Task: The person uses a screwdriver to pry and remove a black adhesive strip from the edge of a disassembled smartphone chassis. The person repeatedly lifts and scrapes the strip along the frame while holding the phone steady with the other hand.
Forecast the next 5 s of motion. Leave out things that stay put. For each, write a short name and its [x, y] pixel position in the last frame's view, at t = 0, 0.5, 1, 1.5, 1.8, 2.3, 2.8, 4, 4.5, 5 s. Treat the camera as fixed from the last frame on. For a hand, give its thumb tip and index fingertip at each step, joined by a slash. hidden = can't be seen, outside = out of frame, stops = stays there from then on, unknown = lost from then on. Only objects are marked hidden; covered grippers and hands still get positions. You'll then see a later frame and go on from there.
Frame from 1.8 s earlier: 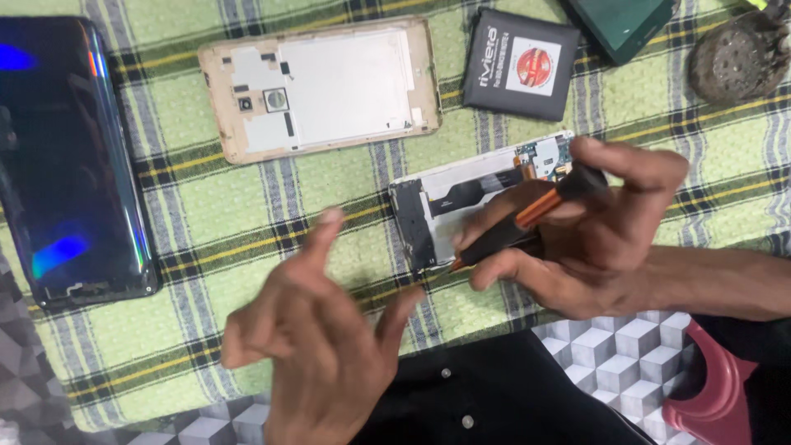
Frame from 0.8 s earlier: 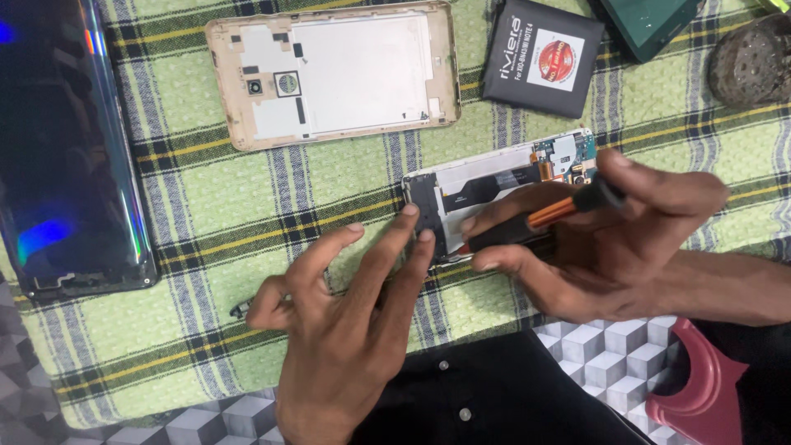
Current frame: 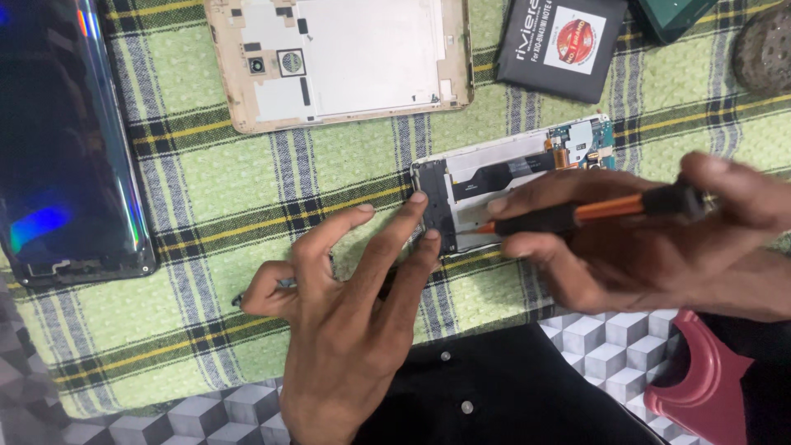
orange and black screwdriver: [578, 215] [588, 98] [598, 78] [592, 82] [585, 85] [590, 121] [559, 230] [542, 288] [525, 262] [515, 248]
open smartphone chassis with circuit board: [514, 183] [514, 183] [514, 183] [514, 183] [514, 183] [514, 183] [514, 183] [535, 187] [531, 179] [528, 185]
left hand: [420, 268]/[429, 249] [415, 290]/[427, 281] [404, 318]/[415, 296] [408, 278]/[428, 289] [396, 284]/[409, 276] [427, 282]/[384, 182] [414, 251]/[407, 200] [409, 220]/[423, 196] [434, 234]/[428, 206] [432, 236]/[427, 209]
right hand: [609, 185]/[482, 125] [574, 95]/[673, 5] [621, 57]/[626, 18] [613, 64]/outside [609, 67]/outside [555, 129]/[666, 17] [510, 264]/[517, 211] [635, 290]/[486, 263] [548, 286]/[477, 255] [567, 231]/[471, 247]

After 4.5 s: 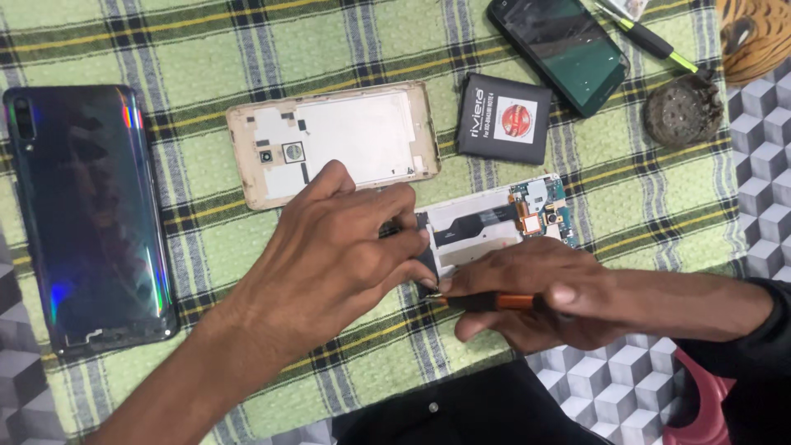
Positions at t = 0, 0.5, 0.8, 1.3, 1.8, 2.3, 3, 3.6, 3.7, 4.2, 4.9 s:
orange and black screwdriver: [501, 300] [492, 289] [476, 314] [470, 321] [469, 328] [466, 330] [467, 330] [469, 308] [469, 302] [466, 331] [459, 301]
open smartphone chassis with circuit board: [497, 230] [495, 235] [496, 235] [494, 233] [494, 232] [506, 238] [505, 247] [498, 252] stops
left hand: [422, 283]/[415, 258] [420, 284]/[414, 261] [424, 282]/[413, 258] [421, 284]/[412, 257] [420, 286]/[411, 259] [420, 289]/[413, 251] [423, 292]/[418, 261] [417, 276]/[410, 262] [415, 266]/[412, 250] [371, 231]/[417, 218] [361, 237]/[412, 226]
right hand: [521, 319]/[460, 298] [532, 271]/[456, 291] [477, 313]/[450, 266] [462, 330]/[474, 318] [489, 350]/[445, 304] [454, 349]/[465, 345] [455, 328]/[457, 333] [449, 315]/[497, 301] [442, 317]/[496, 297] [448, 313]/[473, 353] [450, 320]/[474, 292]

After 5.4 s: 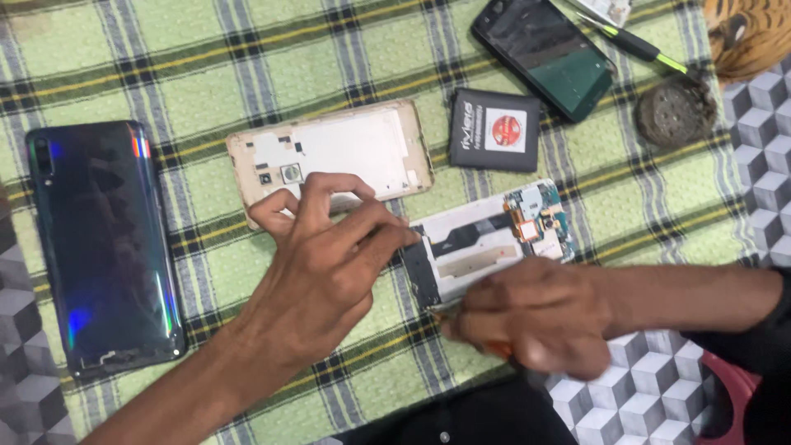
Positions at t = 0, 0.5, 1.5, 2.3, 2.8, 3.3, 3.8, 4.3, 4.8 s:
orange and black screwdriver: [489, 344] [491, 314] [499, 294] [481, 263] [464, 250] [449, 272] [439, 292] [440, 262] [445, 291]
open smartphone chassis with circuit board: [489, 242] [483, 235] [486, 243] [483, 238] [481, 238] [471, 235] [476, 243] stops
left hand: [364, 260]/[403, 245] [371, 245]/[409, 239] [359, 247]/[413, 229] [375, 237]/[410, 235] [362, 241]/[410, 234] [403, 290]/[424, 296] [405, 283]/[444, 296] [427, 271]/[435, 274] [403, 305]/[461, 278]
right hand: [492, 347]/[502, 332] [512, 315]/[460, 299] [494, 294]/[515, 263] [519, 268]/[473, 245] [471, 263]/[451, 197] [440, 287]/[438, 255] [421, 318]/[419, 311] [462, 279]/[440, 260] [456, 333]/[452, 304]

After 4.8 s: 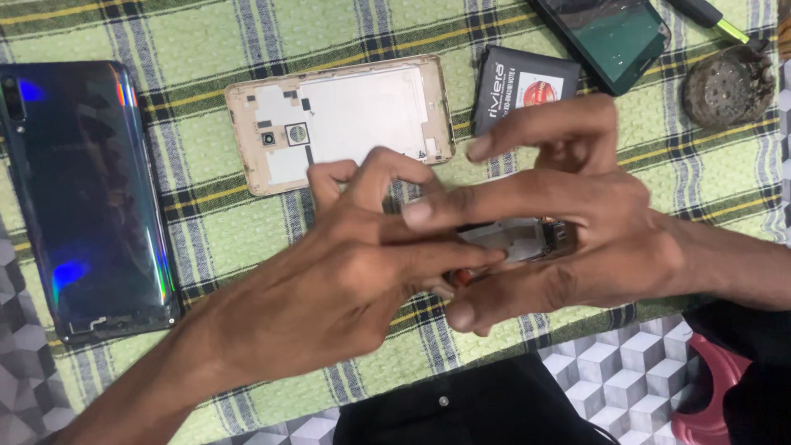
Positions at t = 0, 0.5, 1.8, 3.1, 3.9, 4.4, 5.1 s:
orange and black screwdriver: [461, 277] [448, 245] hidden hidden [466, 275] [469, 302] hidden
left hand: [413, 287]/[478, 263] [455, 279]/[434, 262] [437, 281]/[452, 270] [416, 291]/[447, 300] [445, 275]/[456, 259] [414, 293]/[469, 300] [453, 275]/[453, 263]
right hand: [470, 321]/[471, 294] [475, 281]/[476, 253] [491, 298]/[474, 293] [445, 346]/[453, 345] [470, 309]/[460, 304] [452, 339]/[447, 336] [461, 299]/[470, 290]

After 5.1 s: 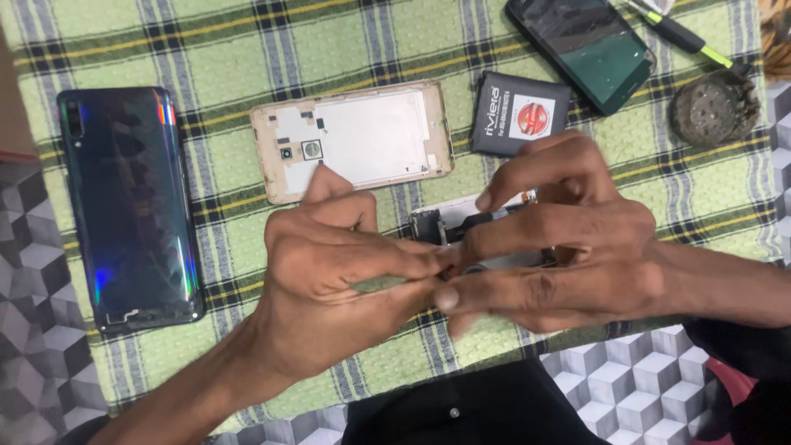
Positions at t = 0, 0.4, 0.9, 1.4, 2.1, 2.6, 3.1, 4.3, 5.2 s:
orange and black screwdriver: hidden hidden hidden hidden [457, 263] [471, 266] [475, 255] [466, 270] [468, 258]
left hand: [446, 278]/[446, 265] [447, 278]/[472, 265] [445, 271]/[446, 252] [451, 263]/[455, 244] [446, 271]/[456, 255] [446, 282]/[458, 257] [442, 291]/[451, 253] [448, 288]/[448, 260] [380, 244]/[429, 212]
right hand: [454, 300]/[459, 289] [459, 271]/[457, 288] [464, 251]/[453, 256] [456, 266]/[467, 246] [486, 263]/[468, 272] [489, 257]/[475, 262] [495, 238]/[466, 235] [465, 273]/[473, 269] [460, 271]/[483, 248]

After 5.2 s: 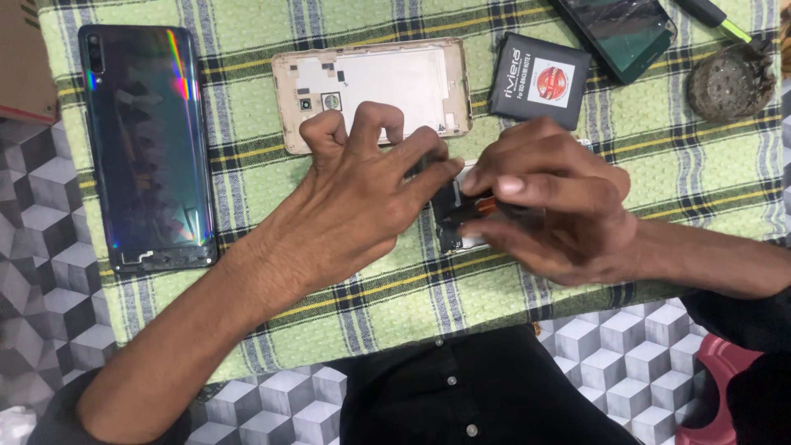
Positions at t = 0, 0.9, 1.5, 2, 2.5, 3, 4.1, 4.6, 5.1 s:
orange and black screwdriver: [484, 205] [478, 218] [480, 215] [482, 211] [480, 227] [478, 208] [476, 224] [477, 224] [474, 218]
left hand: [392, 203]/[442, 172] [395, 180]/[437, 148] [398, 184]/[439, 157] [388, 156]/[423, 125] [389, 188]/[428, 168] [383, 188]/[420, 169] [372, 192]/[413, 180] [396, 187]/[417, 184] [416, 194]/[418, 181]
right hand: [472, 225]/[504, 184] [470, 223]/[480, 192] [486, 201]/[482, 190] [459, 232]/[483, 194] [472, 237]/[479, 194] [485, 203]/[488, 174] [474, 217]/[481, 194] [465, 232]/[485, 196] [451, 255]/[472, 187]

